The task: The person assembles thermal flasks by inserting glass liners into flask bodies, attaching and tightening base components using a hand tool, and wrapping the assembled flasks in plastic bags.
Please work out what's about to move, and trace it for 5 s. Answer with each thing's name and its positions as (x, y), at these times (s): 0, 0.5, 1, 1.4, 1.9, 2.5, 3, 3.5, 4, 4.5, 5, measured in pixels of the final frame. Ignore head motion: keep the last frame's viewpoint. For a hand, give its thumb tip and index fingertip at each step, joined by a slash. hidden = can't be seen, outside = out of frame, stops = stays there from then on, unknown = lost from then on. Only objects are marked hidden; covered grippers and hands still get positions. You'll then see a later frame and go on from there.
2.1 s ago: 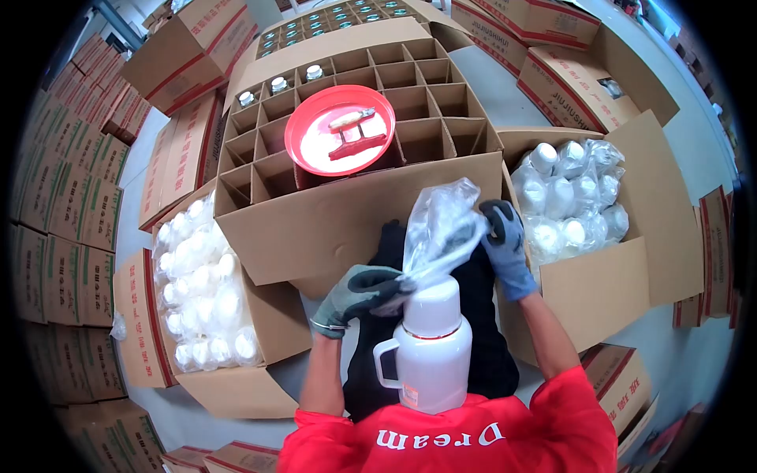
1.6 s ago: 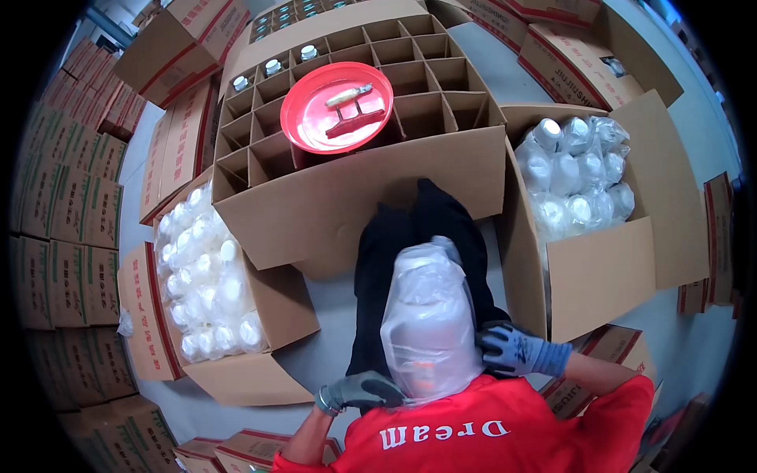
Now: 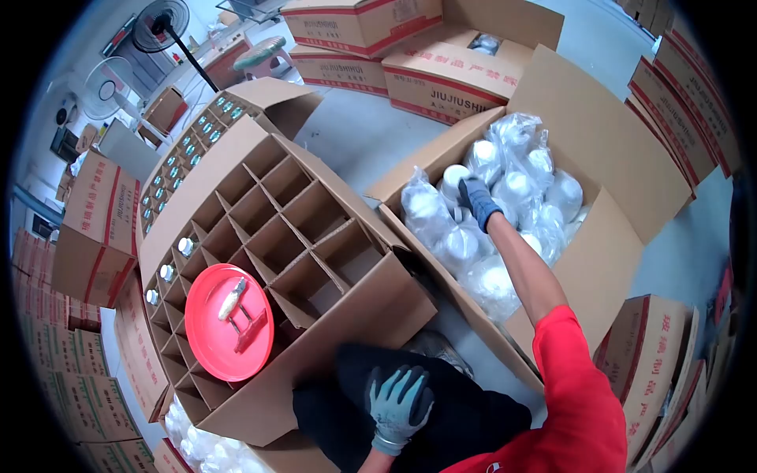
white flask with handle: (455, 195) (469, 168) outside outside (328, 470) outside outside outside outside outside (399, 468)
white flask cup cap: (455, 177) (467, 124) outside outside (525, 391) (554, 323) stops
white round flask base with black center: hidden hidden hidden hidden hidden (373, 460) (361, 457) (365, 451) (326, 461) (355, 451) (325, 451)
left hand: (429, 393)/(427, 375) (433, 384)/(416, 364) (418, 471)/(402, 458) outside/(403, 466) outside/(340, 463) (337, 472)/(342, 452) outside/(316, 472) outside outside/(312, 460) outside outside/(305, 443)
right hand: (453, 187)/(453, 189) (464, 193)/(453, 189) outside outside/(438, 466) (518, 365)/(519, 329) outside (405, 452)/(391, 443) (403, 434)/(391, 408) outside/(336, 450) (396, 441)/(382, 413) outside/(298, 455)

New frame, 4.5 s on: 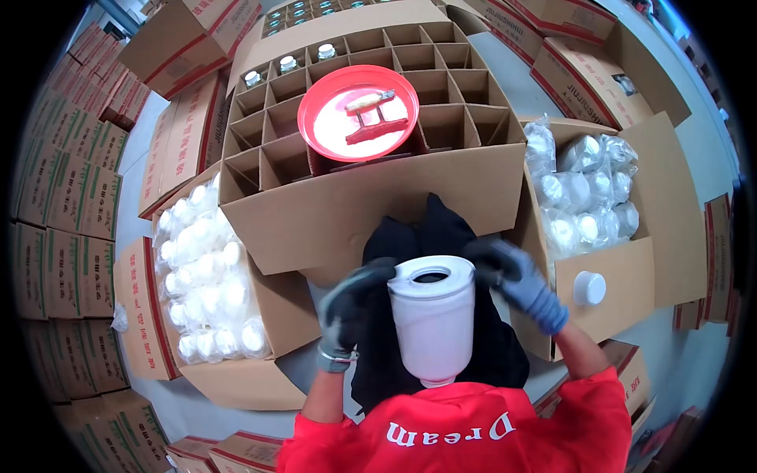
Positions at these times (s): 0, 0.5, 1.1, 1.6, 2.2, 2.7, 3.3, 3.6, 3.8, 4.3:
white flask with handle: (434, 325) (437, 330) (437, 330) (437, 330) (429, 261) (395, 300) (434, 346) (387, 362) (363, 352) (362, 337)
white round flask base with black center: (431, 276) (423, 248) (432, 192) (473, 112) stops
silver glass liner: (326, 54) (326, 54) (326, 54) (326, 54) (323, 56) (377, 62) (376, 281) (380, 294) (383, 301) (389, 318)
left hand: (353, 306)/(383, 272) (432, 301)/(420, 223) (444, 241)/(443, 197) (419, 197)/(417, 162) (430, 224)/(444, 199) (380, 180)/(336, 143) (355, 298)/(337, 242) (348, 356)/(344, 334) (351, 349)/(345, 322) (363, 338)/(348, 303)
right hand: (479, 279)/(481, 244) (428, 284)/(432, 216) (446, 210)/(433, 174) (438, 85)/(456, 75) (321, 55)/(325, 42) (439, 26)/(424, 27) (485, 322)/(484, 278) (449, 409)/(453, 348) (426, 396)/(391, 347) (409, 377)/(373, 304)

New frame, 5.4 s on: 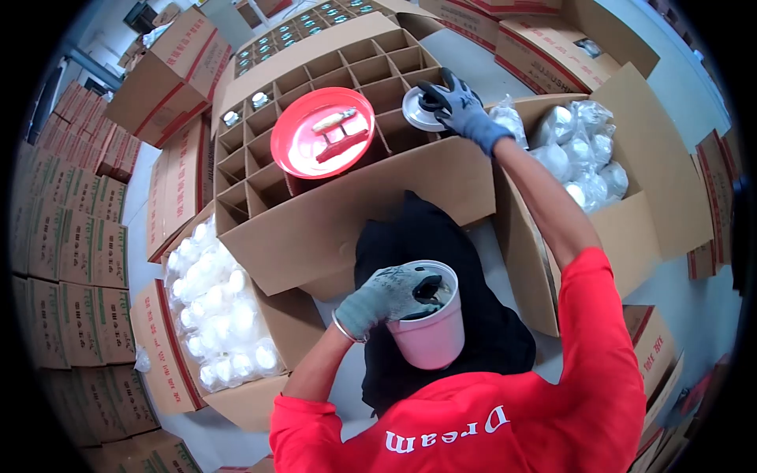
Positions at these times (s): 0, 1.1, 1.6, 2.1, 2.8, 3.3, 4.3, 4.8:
white flask with handle: (426, 325) (424, 336) (418, 337) (445, 350) (451, 316) (461, 295) (297, 243) (302, 277)
white flask cup cap: (582, 255) (582, 255) (582, 255) (582, 255) (582, 255) (582, 255) (466, 256) (381, 275)
white round flask base with black center: (426, 108) (425, 305) (417, 299) (504, 334) (505, 280) (523, 278) (328, 266) (265, 259)
left hand: (430, 296)/(439, 273) (413, 338)/(426, 293) (401, 325)/(394, 287) (409, 334)/(411, 326) (424, 309)/(425, 288) (444, 316)/(456, 295) (321, 282)/(318, 259) (326, 294)/(312, 279)
right hand: (436, 114)/(423, 89) (411, 276)/(403, 263) (407, 292)/(389, 282) (485, 323)/(476, 290) (510, 286)/(490, 247) (496, 268)/(482, 241) (473, 285)/(477, 246) (347, 326)/(330, 283)

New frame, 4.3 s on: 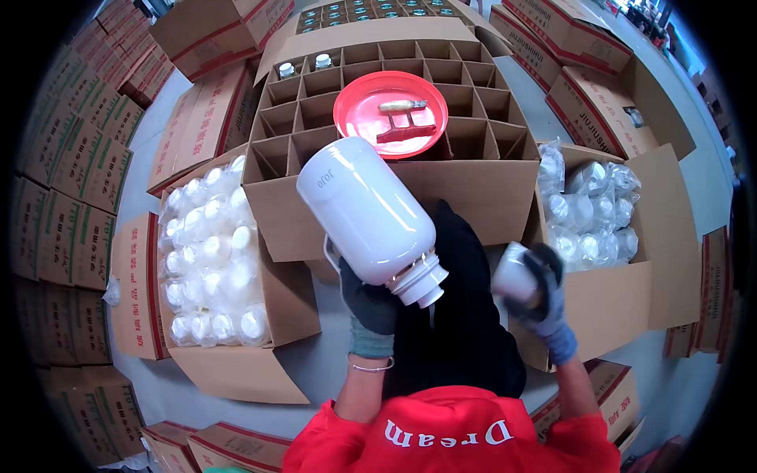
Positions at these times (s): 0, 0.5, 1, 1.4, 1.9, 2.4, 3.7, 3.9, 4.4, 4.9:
white flask with handle: (367, 215) (347, 253) (280, 265) (338, 284) (363, 292) (369, 317) (440, 354) (442, 349) (450, 350) (450, 350)
white flask cup cap: (517, 274) (436, 271) (345, 264) hidden hidden hidden (448, 277) (448, 269) (463, 284) (463, 284)
white round flask base with black center: (368, 248) (292, 222) (197, 246) (330, 246) (387, 265) (413, 310) hidden hidden hidden hidden
red two-pronged hand tool: (406, 131) (406, 131) (406, 131) (395, 135) (438, 268) (456, 322) (414, 125) stops
clear plastic bag: (588, 180) (588, 180) (588, 180) (588, 180) (588, 180) (588, 180) (590, 178) (586, 186) (602, 134) (514, 105)
left hand: (369, 264)/(369, 239) (357, 277)/(342, 257) (318, 277)/(325, 269) (295, 278)/(301, 268) (336, 262)/(343, 259) (365, 282)/(372, 275) (462, 338)/(459, 303) (440, 326)/(443, 295) (510, 208)/(514, 155) (514, 113)/(512, 107)
right hand: (511, 303)/(528, 268) (392, 316)/(383, 267) (366, 255)/(338, 261) (401, 135)/(398, 121) (435, 267)/(406, 256) (448, 313)/(421, 311) (577, 179)/(581, 178) (574, 191)/(577, 191) (619, 88)/(604, 72) (508, 34)/(497, 21)

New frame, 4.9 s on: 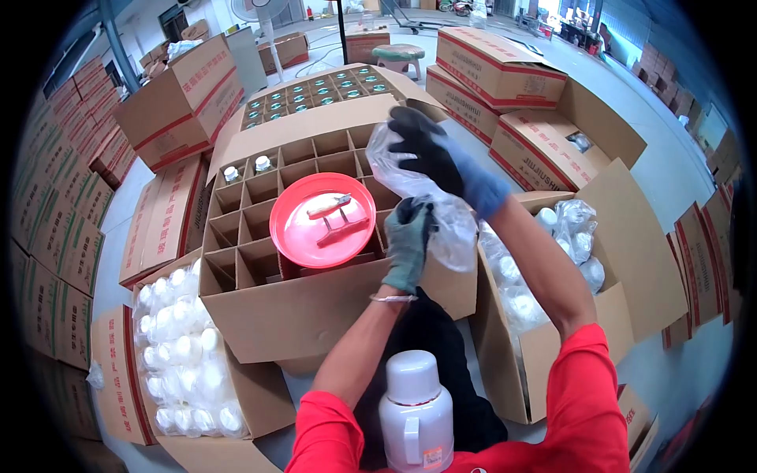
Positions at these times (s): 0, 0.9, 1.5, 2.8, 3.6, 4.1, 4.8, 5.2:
white flask with handle: (416, 426) (416, 426) (416, 426) (463, 404) (525, 228) stops
white flask cup cap: (413, 376) (413, 376) (413, 376) (456, 347) hidden hidden (527, 220) (527, 220)
clear plastic bag: (428, 201) (404, 368) (413, 293) (466, 384) (529, 225) (519, 227) (529, 236) (524, 224)
left hand: (432, 206)/(430, 199) (356, 258)/(352, 259) (394, 303)/(388, 281) outside/(499, 470) (505, 348)/(515, 331) stops
right hand: (402, 136)/(396, 118) (500, 447)/(473, 391) (431, 287)/(436, 254) (508, 369)/(500, 364) (530, 232)/(529, 236) (517, 231)/(528, 216) (513, 223)/(515, 221) (533, 204)/(534, 204)

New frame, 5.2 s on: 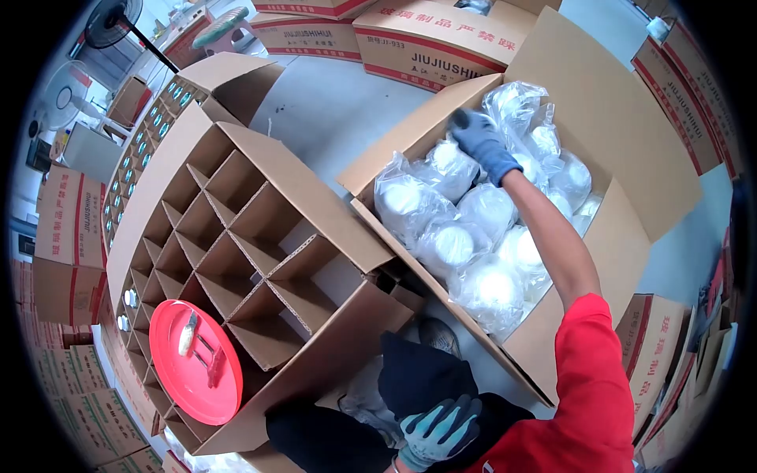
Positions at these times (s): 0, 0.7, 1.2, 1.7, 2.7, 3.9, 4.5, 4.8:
red two-pronged hand tool: (213, 363) (213, 363) (213, 363) (213, 363) (213, 363) (213, 363) (214, 366) (227, 372)
white flask with handle: (482, 138) (505, 127) outside outside outside outside stops
white flask cup cap: (486, 114) (511, 73) outside (495, 470) (558, 340) (558, 340) (558, 340) hidden
white round flask base with black center: hidden hidden hidden hidden outside outside (224, 396) hidden
red round tray: (195, 362) (195, 362) (195, 362) (195, 362) (195, 362) (195, 362) (197, 366) (209, 373)
small knife with pale handle: (187, 335) (187, 335) (187, 335) (187, 335) (187, 335) (187, 335) (189, 342) (205, 348)
left hand: (472, 422)/(478, 405) (454, 438)/(451, 429) outside outside outside outside (250, 426)/(231, 419) (265, 440)/(235, 422)
right hand: (447, 133)/(450, 127) (517, 162)/(497, 151) unknown

